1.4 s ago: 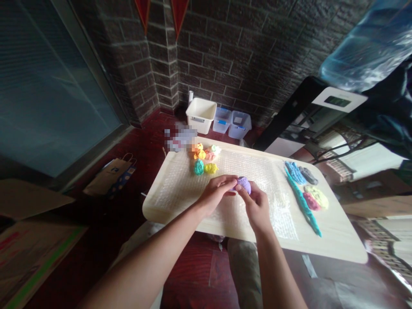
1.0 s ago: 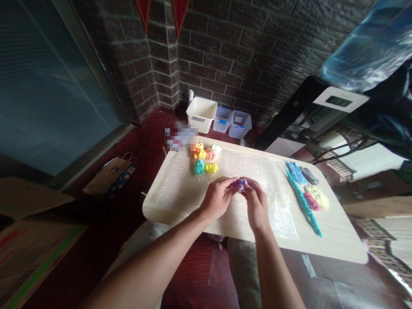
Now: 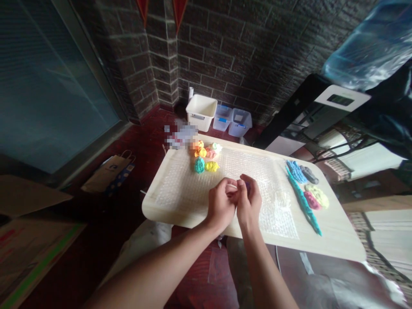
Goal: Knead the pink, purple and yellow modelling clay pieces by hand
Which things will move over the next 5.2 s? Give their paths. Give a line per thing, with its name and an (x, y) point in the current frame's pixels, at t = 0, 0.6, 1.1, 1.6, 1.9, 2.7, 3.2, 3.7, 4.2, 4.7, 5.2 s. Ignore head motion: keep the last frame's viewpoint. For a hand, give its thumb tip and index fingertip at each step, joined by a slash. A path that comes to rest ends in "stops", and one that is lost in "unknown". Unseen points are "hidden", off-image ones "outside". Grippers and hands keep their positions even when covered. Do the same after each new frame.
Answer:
purple modelling clay: (247, 189) (256, 198) (260, 199) (244, 185) (243, 191) (239, 191) (244, 195) (238, 195) stops
left hand: (242, 191)/(238, 188) (235, 187)/(237, 186) (238, 191)/(241, 194) (246, 190)/(246, 185) (240, 195)/(247, 190) (231, 181)/(231, 194) (242, 188)/(242, 189) unknown
right hand: (240, 179)/(240, 176) (257, 177)/(262, 194) (259, 179)/(262, 198) (252, 185)/(245, 178) (249, 180)/(244, 195) (247, 180)/(240, 199) (246, 179)/(241, 198) (246, 184)/(239, 197) (244, 181)/(242, 202) (236, 183)/(232, 192) (243, 180)/(234, 197)

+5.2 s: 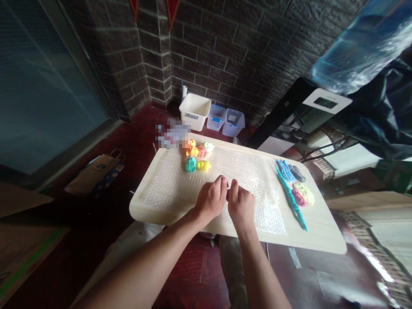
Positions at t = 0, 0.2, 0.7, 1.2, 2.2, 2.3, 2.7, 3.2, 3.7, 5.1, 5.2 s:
purple modelling clay: (228, 194) (231, 196) (228, 184) (211, 195) (227, 196) (233, 194) (230, 191) (255, 195) (238, 187) (246, 194) (245, 195)
left hand: (227, 181)/(229, 191) (230, 182)/(230, 190) (216, 165)/(227, 173) (208, 159)/(210, 180) (221, 173)/(229, 185) (220, 174)/(229, 188) (209, 170)/(223, 181) (238, 191)/(238, 196) (236, 183)/(231, 179) (227, 184)/(230, 187) (228, 185)/(230, 189)
right hand: (234, 179)/(225, 196) (235, 180)/(227, 200) (239, 179)/(228, 194) (236, 186)/(226, 193) (231, 181)/(230, 186) (227, 181)/(226, 188) (224, 177)/(223, 187) (268, 175)/(260, 191) (243, 179)/(240, 185) (237, 179)/(233, 194) (234, 180)/(234, 199)

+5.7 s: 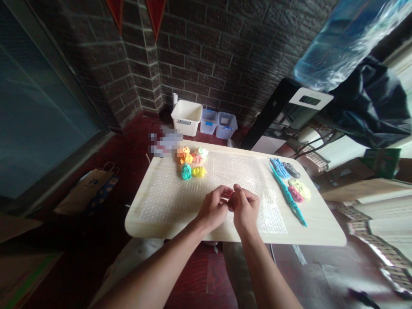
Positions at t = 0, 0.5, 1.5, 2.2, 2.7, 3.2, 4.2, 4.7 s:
purple modelling clay: (234, 200) (227, 201) hidden (226, 204) (225, 195) (224, 193) (221, 197) (227, 190)
left hand: (227, 205)/(234, 196) (231, 205)/(229, 205) (226, 200)/(225, 206) (226, 202)/(227, 208) (229, 197)/(231, 205) (231, 198)/(233, 202) (228, 197)/(230, 198) (227, 194)/(230, 192)
right hand: (234, 185)/(236, 206) (230, 186)/(232, 203) (223, 189)/(228, 205) (227, 188)/(230, 209) (242, 188)/(233, 200) (226, 191)/(225, 188) (223, 195)/(219, 193) (227, 189)/(225, 184)

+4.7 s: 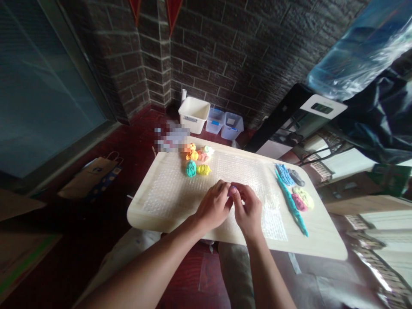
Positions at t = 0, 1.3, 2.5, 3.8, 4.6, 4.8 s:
purple modelling clay: (232, 191) hidden (228, 203) (232, 192) (246, 205) (250, 205)
left hand: (231, 195)/(234, 194) (229, 204)/(229, 207) (232, 205)/(230, 204) (232, 186)/(232, 178) (237, 192)/(238, 200) (241, 201)/(243, 208)
right hand: (232, 190)/(231, 185) (230, 191)/(230, 202) (233, 191)/(237, 210) (228, 194)/(229, 184) (253, 186)/(250, 197) (257, 186)/(252, 197)

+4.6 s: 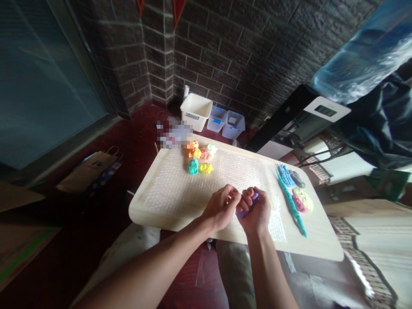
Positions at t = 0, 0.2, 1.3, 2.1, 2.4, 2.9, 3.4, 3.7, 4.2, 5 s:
purple modelling clay: (248, 204) (252, 205) (245, 198) (237, 202) (237, 203) (238, 204) (236, 203) (234, 186) (221, 189) (221, 188)
left hand: (240, 192)/(240, 199) (244, 201)/(245, 207) (247, 209)/(251, 201) (232, 201)/(232, 203) (231, 199)/(230, 205) (232, 202)/(233, 207) (237, 205)/(233, 208) (242, 189)/(239, 195) (235, 184)/(227, 187) (219, 171)/(224, 174)
right hand: (256, 186)/(253, 197) (260, 186)/(255, 197) (255, 185)/(243, 189) (235, 192)/(233, 196) (233, 189)/(232, 200) (232, 192)/(235, 206) (246, 196)/(237, 203) (250, 190)/(238, 194) (245, 190)/(232, 190) (221, 194)/(226, 196)

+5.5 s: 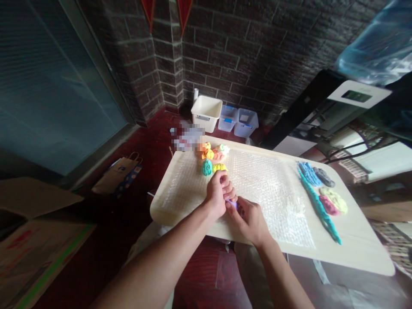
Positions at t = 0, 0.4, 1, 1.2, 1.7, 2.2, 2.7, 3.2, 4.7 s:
purple modelling clay: (231, 202) (234, 190) (239, 190) (239, 188) (233, 189) (231, 190) (227, 193) stops
left hand: (228, 171)/(221, 186) (234, 170)/(235, 179) (235, 170)/(237, 173) (235, 169)/(236, 172) (233, 169)/(236, 175) (231, 165)/(231, 173) stops
right hand: (227, 203)/(236, 214) (233, 199)/(235, 202) (236, 197)/(240, 199) (237, 196)/(242, 202) (235, 197)/(237, 205) (229, 201)/(234, 208) (227, 202)/(232, 212) (227, 203)/(232, 214) (224, 203)/(228, 214)

